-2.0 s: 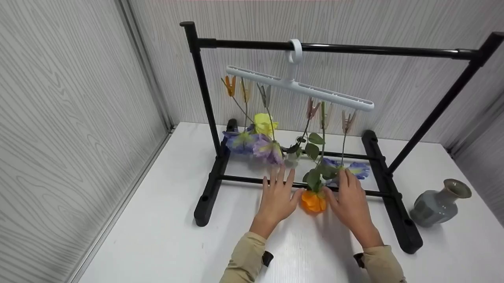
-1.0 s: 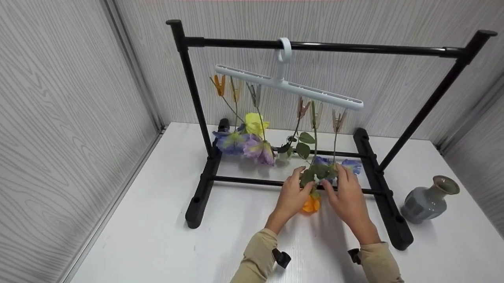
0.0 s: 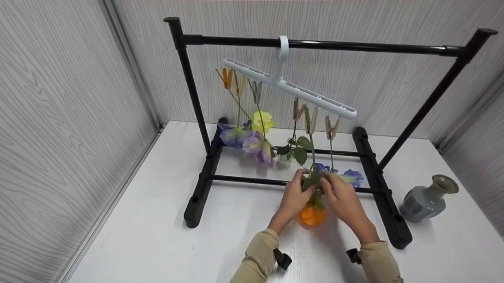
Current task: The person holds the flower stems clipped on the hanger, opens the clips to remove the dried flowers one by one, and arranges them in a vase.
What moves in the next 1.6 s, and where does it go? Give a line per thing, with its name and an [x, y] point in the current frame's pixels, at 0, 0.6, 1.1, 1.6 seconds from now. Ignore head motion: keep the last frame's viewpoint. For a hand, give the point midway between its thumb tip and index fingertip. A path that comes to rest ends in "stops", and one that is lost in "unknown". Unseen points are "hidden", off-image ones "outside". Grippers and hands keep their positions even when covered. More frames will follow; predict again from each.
right hand: [318, 171] [321, 170] [318, 148] [312, 122]

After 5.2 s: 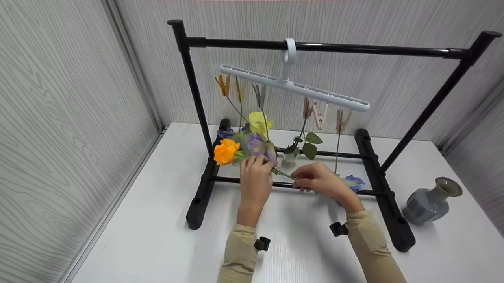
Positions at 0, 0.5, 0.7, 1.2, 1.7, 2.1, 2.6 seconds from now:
orange rose with leafy stem: [244, 157] [255, 147] [257, 146] [254, 151] [267, 145] [308, 121] [363, 95]
left hand: [267, 163] [259, 153] [252, 148] [251, 147] [254, 146] stops
right hand: [289, 176] [283, 183] [282, 184] [279, 191] [299, 187] [327, 177] [351, 159]

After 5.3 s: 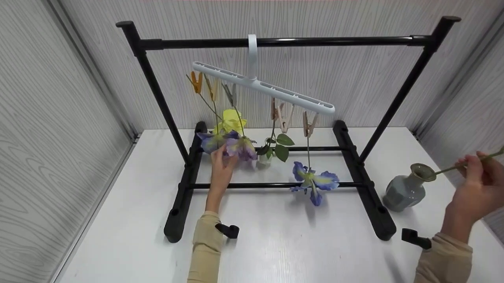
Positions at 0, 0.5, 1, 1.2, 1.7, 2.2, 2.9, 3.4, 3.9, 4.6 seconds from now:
orange rose with leafy stem: hidden [484, 147] [483, 146] [487, 142] [480, 133] [457, 122] stops
blue iris flower: [313, 178] [313, 178] [313, 178] [313, 178] [304, 204] [298, 205] [297, 209] [295, 210] [294, 212] hidden

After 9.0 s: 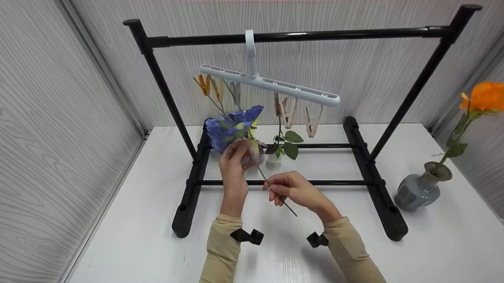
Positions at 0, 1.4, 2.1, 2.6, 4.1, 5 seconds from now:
blue iris flower: [241, 130] [236, 134] [324, 75] [375, 63] [501, 131] [499, 157]
blue iris flower: [222, 142] [222, 142] [222, 142] [222, 142] [240, 172] [243, 175]
left hand: [243, 139] [241, 137] [237, 137] [214, 135] [228, 138] [230, 139]
right hand: [263, 186] [270, 185] [314, 156] [347, 144] [462, 144] [479, 155]

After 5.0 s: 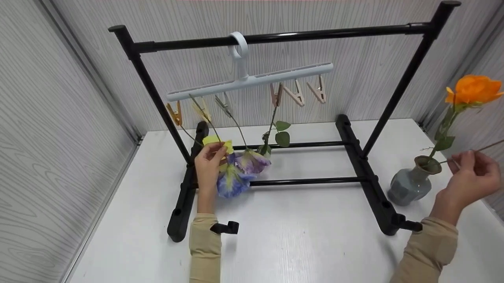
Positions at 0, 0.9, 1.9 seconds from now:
blue iris flower: [484, 148] [486, 132] [475, 145]
right hand: [466, 147] [433, 155] unknown

